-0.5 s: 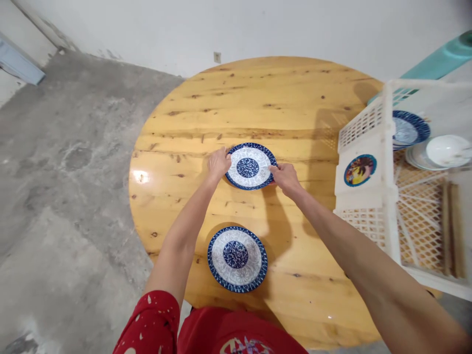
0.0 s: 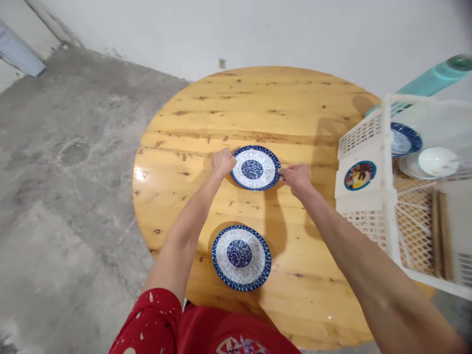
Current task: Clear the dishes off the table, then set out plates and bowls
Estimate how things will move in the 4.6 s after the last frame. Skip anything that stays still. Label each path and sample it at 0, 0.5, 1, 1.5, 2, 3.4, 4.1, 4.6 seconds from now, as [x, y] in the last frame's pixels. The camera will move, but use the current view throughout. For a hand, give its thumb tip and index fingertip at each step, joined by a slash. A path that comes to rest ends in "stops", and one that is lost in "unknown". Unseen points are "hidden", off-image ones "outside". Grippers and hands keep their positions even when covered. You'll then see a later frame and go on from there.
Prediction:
blue and white patterned plate: [254, 168] [244, 175] [175, 284] [158, 240] [140, 213] [175, 167] stops
left hand: [230, 158]/[232, 158] [213, 154]/[213, 159] [144, 273]/[151, 262] [140, 220]/[147, 216] [133, 192]/[140, 191] [177, 148]/[184, 152] [177, 149]/[179, 154] [178, 149]/[173, 151]
right hand: [278, 171]/[281, 172] [274, 185]/[276, 191] [203, 290]/[207, 293] [175, 257]/[176, 263] [151, 235]/[149, 237] [172, 186]/[169, 185] [171, 187]/[168, 186] [175, 188]/[172, 186]

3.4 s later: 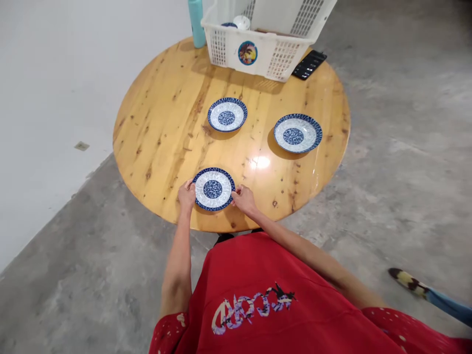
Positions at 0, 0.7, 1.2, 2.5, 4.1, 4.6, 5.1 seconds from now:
blue and white patterned plate: [227, 115] [227, 115] [227, 115] [226, 117] [200, 146] [135, 205] [133, 176]
left hand: [193, 185]/[196, 181] [195, 184]/[199, 184] [196, 183]/[196, 189] [169, 170]/[174, 173] [176, 155]/[178, 150] [116, 209]/[124, 207] [113, 176]/[120, 174]
right hand: [233, 194]/[234, 194] [235, 195]/[235, 195] [235, 192]/[235, 192] [243, 122]/[243, 124] unknown

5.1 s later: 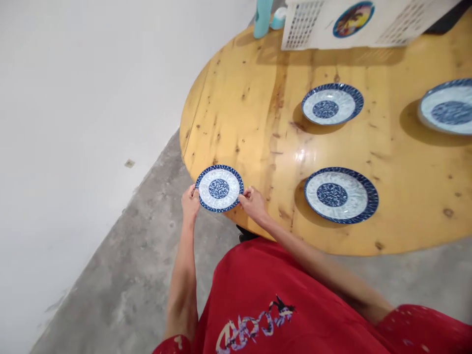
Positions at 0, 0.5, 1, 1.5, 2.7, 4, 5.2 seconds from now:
blue and white patterned plate: [220, 188] [222, 168] [221, 151] [221, 143] [223, 141] [226, 145] [226, 152]
left hand: [198, 191]/[202, 187] [202, 165]/[207, 164] [207, 144]/[213, 146] [212, 134]/[217, 138] [215, 130]/[220, 133] [215, 134]/[219, 138] [201, 129]/[206, 132]
right hand: [239, 197]/[244, 197] [235, 183]/[240, 183] [227, 168]/[230, 172] [227, 165]/[229, 165] [229, 162]/[229, 161] [233, 164]/[233, 162] [314, 125]/[312, 122]

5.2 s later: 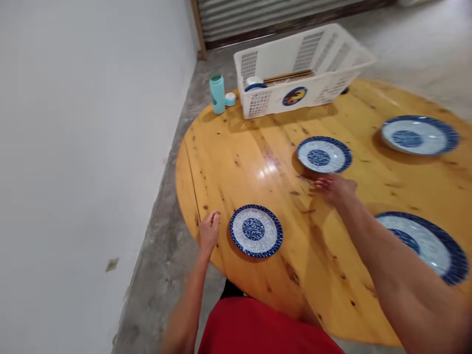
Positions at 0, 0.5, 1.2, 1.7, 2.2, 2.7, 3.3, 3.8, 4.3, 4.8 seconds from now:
blue and white patterned plate: [323, 155] [323, 160] [263, 165] [200, 173] [189, 192] [192, 151] [202, 141] [204, 141] [206, 147] [207, 150]
left hand: [215, 215]/[219, 214] [226, 211]/[231, 212] [250, 164]/[252, 169] [193, 174]/[189, 179] [176, 186]/[173, 193] [197, 145]/[192, 149] [214, 137]/[210, 141] stops
right hand: [327, 176]/[326, 175] [322, 178]/[326, 172] [278, 185]/[280, 184] [214, 189]/[218, 196] [206, 205]/[205, 210] [196, 169]/[196, 176] [201, 160]/[198, 162] [202, 160]/[199, 162] [203, 166]/[200, 167] [206, 168]/[202, 170]

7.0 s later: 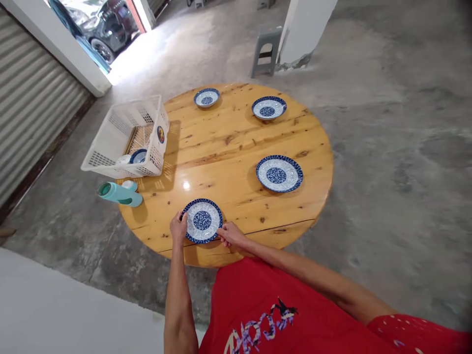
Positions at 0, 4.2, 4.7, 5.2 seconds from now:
blue and white patterned plate: [202, 220] [211, 212] stops
left hand: [185, 213]/[187, 212] [237, 53]/[236, 56] [211, 65]/[210, 68] [190, 70]/[188, 73]

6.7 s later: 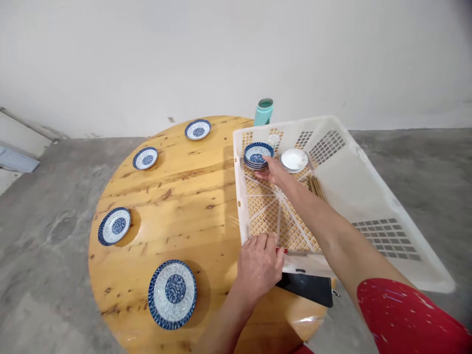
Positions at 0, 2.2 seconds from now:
stack of blue patterned bowls: [258, 155] [188, 201]
left hand: [280, 248]/[276, 236] [189, 197]/[195, 190]
right hand: [262, 157]/[262, 159] [212, 204]/[209, 191]

